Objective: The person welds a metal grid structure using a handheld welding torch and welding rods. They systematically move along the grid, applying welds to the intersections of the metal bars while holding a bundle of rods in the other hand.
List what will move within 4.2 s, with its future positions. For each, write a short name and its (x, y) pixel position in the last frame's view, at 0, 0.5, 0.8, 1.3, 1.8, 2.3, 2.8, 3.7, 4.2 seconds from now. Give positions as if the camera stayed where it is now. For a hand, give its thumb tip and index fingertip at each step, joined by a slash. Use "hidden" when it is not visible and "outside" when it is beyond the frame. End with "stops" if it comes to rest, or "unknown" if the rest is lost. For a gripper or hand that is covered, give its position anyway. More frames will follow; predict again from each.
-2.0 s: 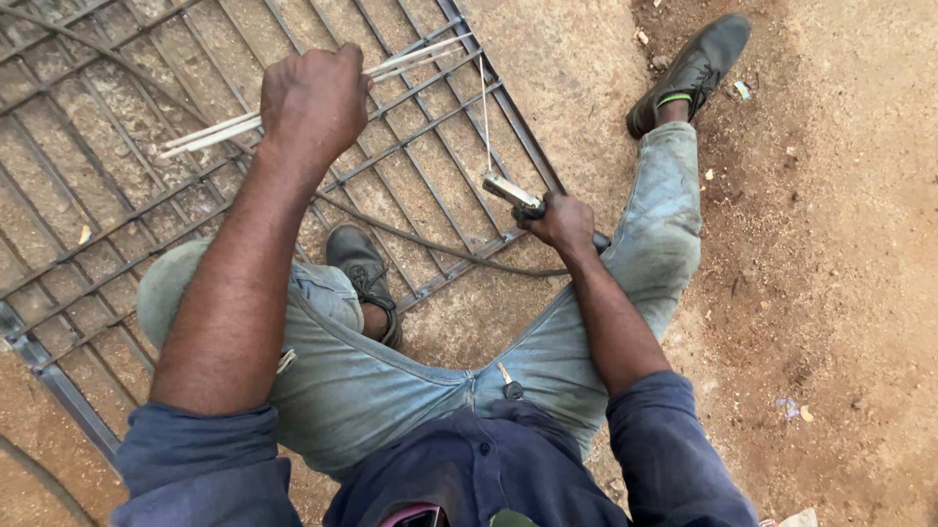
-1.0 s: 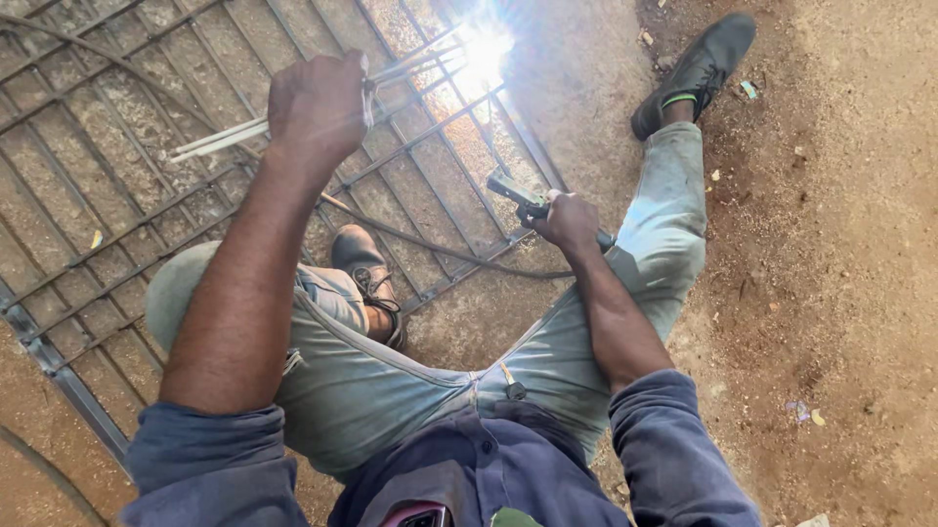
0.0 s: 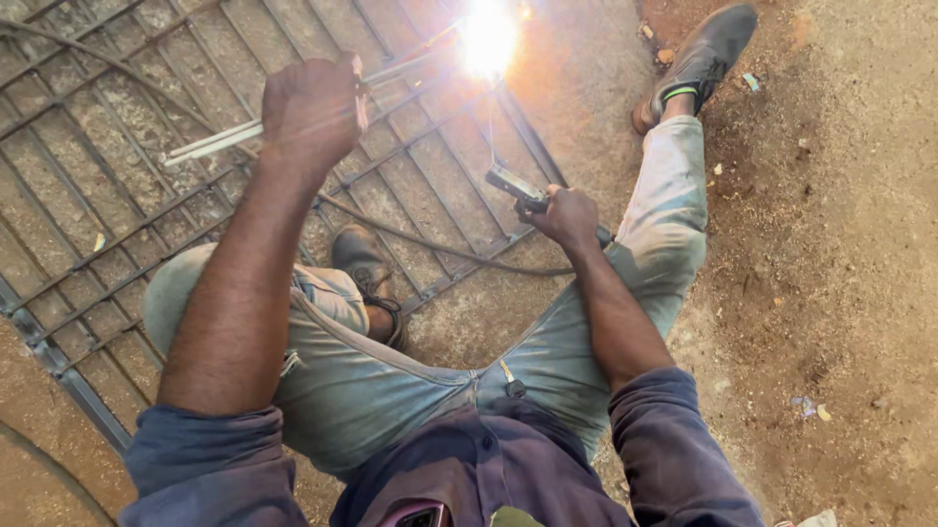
welding torch (electrode holder): (544, 205) (555, 177) (558, 179) (559, 178) (561, 176) (561, 177) (558, 231) stops
left hand: (360, 87)/(347, 71) (369, 90)/(346, 75) (371, 91)/(346, 72) (357, 95)/(343, 86) (355, 99)/(336, 103) (353, 102)/(334, 97) (388, 83)/(364, 71) (378, 85)/(360, 74) (372, 87)/(360, 74)
right hand: (511, 215)/(545, 203) (523, 176)/(540, 185) (530, 172)/(546, 187) (531, 173)/(542, 184) (532, 171)/(540, 182) (532, 174)/(541, 184) (531, 236)/(561, 220) (523, 240)/(557, 231) (526, 240)/(557, 228)

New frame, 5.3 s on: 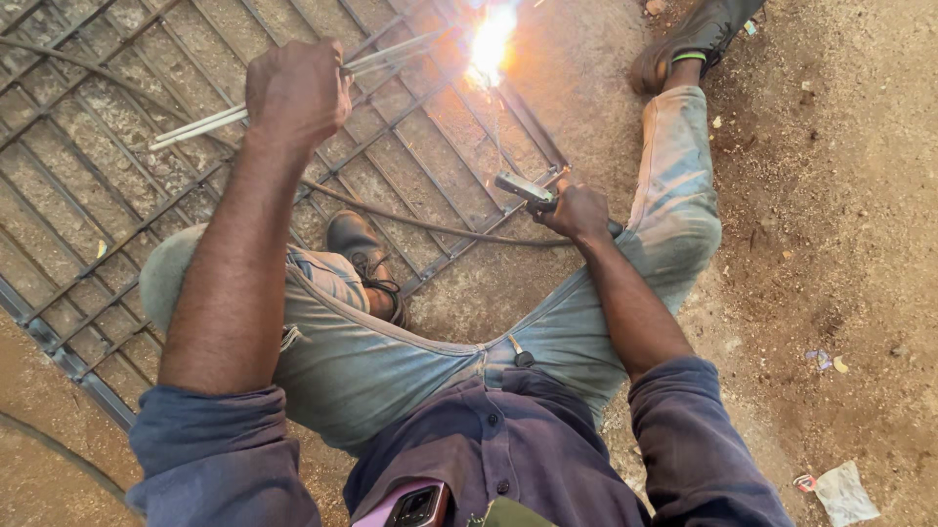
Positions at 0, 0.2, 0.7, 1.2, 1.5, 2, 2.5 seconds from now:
welding torch (electrode holder): (550, 202) (552, 191) (580, 171) stops
right hand: (523, 212)/(552, 195) (524, 201)/(558, 188) (558, 164)/(567, 177) (551, 166)/(552, 168) (548, 166)/(560, 179) (551, 168)/(561, 179) (552, 162)/(557, 168)

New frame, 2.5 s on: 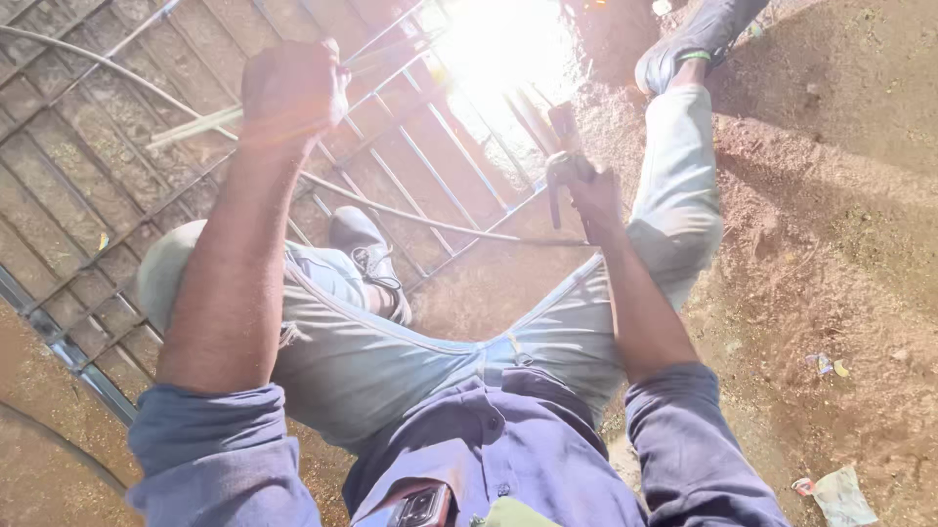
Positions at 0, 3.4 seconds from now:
bundle of white welding rods: (296, 91) (308, 352)
left hand: (347, 79)/(329, 70) (363, 306)/(375, 270)
right hand: (556, 161)/(560, 167) outside

